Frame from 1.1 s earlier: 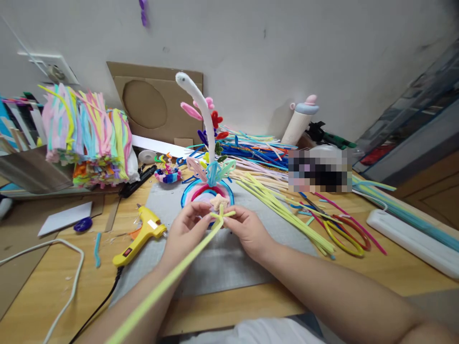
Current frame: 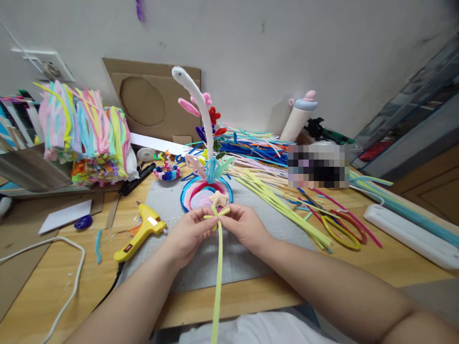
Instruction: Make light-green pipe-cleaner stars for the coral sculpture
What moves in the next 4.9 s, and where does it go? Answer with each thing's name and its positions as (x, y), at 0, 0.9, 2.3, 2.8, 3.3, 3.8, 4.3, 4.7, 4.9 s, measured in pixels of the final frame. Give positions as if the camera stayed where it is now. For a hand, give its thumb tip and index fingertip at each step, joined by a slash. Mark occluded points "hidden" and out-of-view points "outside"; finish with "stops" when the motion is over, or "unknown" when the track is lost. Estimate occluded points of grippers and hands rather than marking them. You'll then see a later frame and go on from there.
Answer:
light-green pipe-cleaner star with long tail: (219, 217) (213, 210) (209, 208) (221, 241) (214, 247) (226, 260) (226, 260) (226, 264) (226, 265)
left hand: (222, 218)/(215, 220) (214, 210)/(210, 212) (207, 210)/(208, 211) (207, 244)/(219, 246) (208, 249)/(212, 248) (218, 266)/(225, 266) (220, 267)/(227, 267) stops
right hand: (215, 218)/(216, 221) (213, 221)/(211, 223) (240, 200)/(229, 196) (234, 240)/(230, 232) (224, 253)/(220, 240) (238, 266)/(233, 261) (236, 261)/(232, 255) (237, 266)/(227, 257) (235, 266)/(226, 258)

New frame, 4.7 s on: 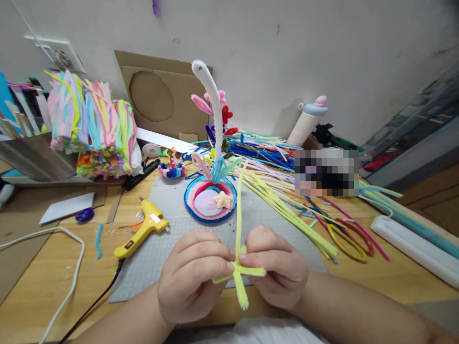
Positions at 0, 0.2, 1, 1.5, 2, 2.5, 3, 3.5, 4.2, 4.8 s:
light-green pipe-cleaner star with long tail: (237, 269) (237, 270) (242, 309) (225, 244) (226, 227) (230, 222) (233, 209) (232, 215) (227, 222) (226, 225)
left hand: (232, 274)/(239, 272) (233, 274)/(239, 272) (239, 307)/(244, 308) (223, 247)/(183, 227) (225, 232)/(204, 225) (233, 226)/(228, 223) (234, 210)/(230, 216) (231, 216)/(227, 223) (225, 224)/(235, 217) (224, 224)/(229, 222)
right hand: (248, 272)/(241, 261) (246, 271)/(239, 263) (261, 308)/(246, 308) (231, 254)/(228, 253) (230, 234)/(229, 235) (231, 229)/(231, 230) (237, 212)/(235, 215) (234, 216)/(235, 221) (226, 225)/(232, 227) (226, 228)/(228, 229)

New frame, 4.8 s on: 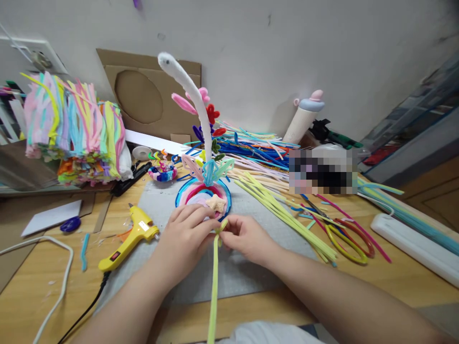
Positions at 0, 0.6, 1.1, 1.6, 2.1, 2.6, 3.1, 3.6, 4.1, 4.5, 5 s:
light-green pipe-cleaner star with long tail: (217, 232) (216, 227) (216, 229) (217, 236) (214, 243) (218, 237) (218, 230) (218, 227) (217, 231) (219, 232) (221, 233)
left hand: (215, 232)/(220, 230) (217, 230)/(217, 229) (217, 229)/(218, 232) (217, 230)/(219, 233) (222, 240)/(218, 239) (222, 237)/(219, 248) (219, 232)/(218, 237) (219, 230)/(217, 237) (222, 230)/(217, 232) (225, 234)/(218, 232) (220, 230)/(219, 236)
right hand: (217, 236)/(219, 237) (217, 229)/(218, 229) (216, 232)/(217, 234) (218, 238)/(217, 239) (227, 250)/(219, 251) (232, 248)/(222, 240) (235, 237)/(220, 235) (233, 237)/(219, 238) (231, 233)/(223, 231) (229, 240)/(226, 238) (230, 236)/(224, 238)

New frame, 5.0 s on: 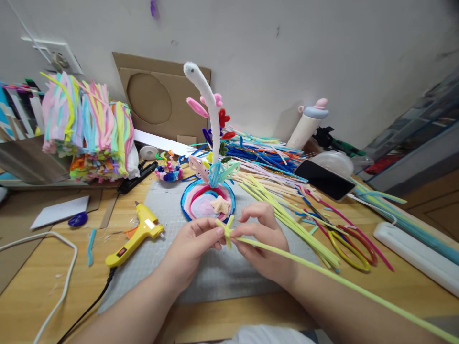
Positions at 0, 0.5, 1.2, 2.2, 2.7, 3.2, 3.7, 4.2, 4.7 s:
left hand: (228, 229)/(227, 235) (230, 230)/(227, 236) (231, 230)/(224, 241) (223, 236)/(227, 236) (215, 243)/(229, 240) (214, 236)/(226, 232) (216, 239)/(231, 238) (221, 235)/(225, 236) (226, 225)/(221, 228)
right hand: (237, 236)/(232, 238) (232, 230)/(233, 231) (228, 232)/(227, 233) (228, 230)/(227, 228) (229, 244)/(225, 238) (232, 239)/(225, 235) (236, 246)/(229, 234) (234, 239)/(225, 239) (230, 230)/(221, 232)

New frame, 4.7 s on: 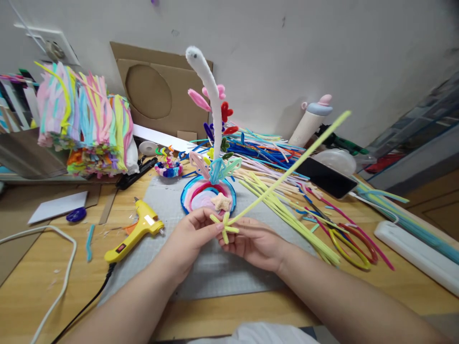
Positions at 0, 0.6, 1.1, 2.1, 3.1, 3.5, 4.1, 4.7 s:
light-green pipe-cleaner star with long tail: (225, 226) (225, 225) (225, 226) (224, 224) (224, 225) (223, 223) (221, 227) (215, 222)
left hand: (227, 222)/(222, 225) (229, 224)/(219, 227) (229, 234)/(226, 235) (227, 224)/(219, 233) (227, 226)/(225, 232) (223, 222)/(224, 228) (223, 221)/(224, 224) (215, 215)/(217, 216)

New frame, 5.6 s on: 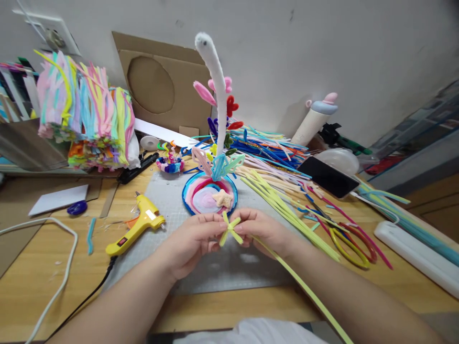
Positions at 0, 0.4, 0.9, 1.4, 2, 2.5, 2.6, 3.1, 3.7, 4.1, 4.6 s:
light-green pipe-cleaner star with long tail: (230, 227) (232, 231) (229, 224) (229, 219) (229, 223) (229, 224) (229, 224) (232, 220) (239, 212) (237, 209) (231, 215)
left hand: (231, 225)/(229, 229) (235, 231)/(235, 240) (232, 222)/(230, 231) (231, 218)/(224, 226) (233, 221)/(225, 226) (234, 223)/(226, 227) (234, 223)/(227, 228) (229, 214)/(229, 221) (233, 221)/(229, 225) (225, 210)/(228, 217) (234, 219)/(228, 218)
right hand: (232, 231)/(233, 229) (239, 235)/(236, 230) (230, 226)/(232, 224) (235, 223)/(231, 225) (229, 224)/(232, 231) (229, 226)/(229, 231) (229, 226)/(229, 231) (232, 220)/(234, 225) (242, 212)/(243, 218) (240, 209)/(241, 212) (234, 215)/(233, 218)

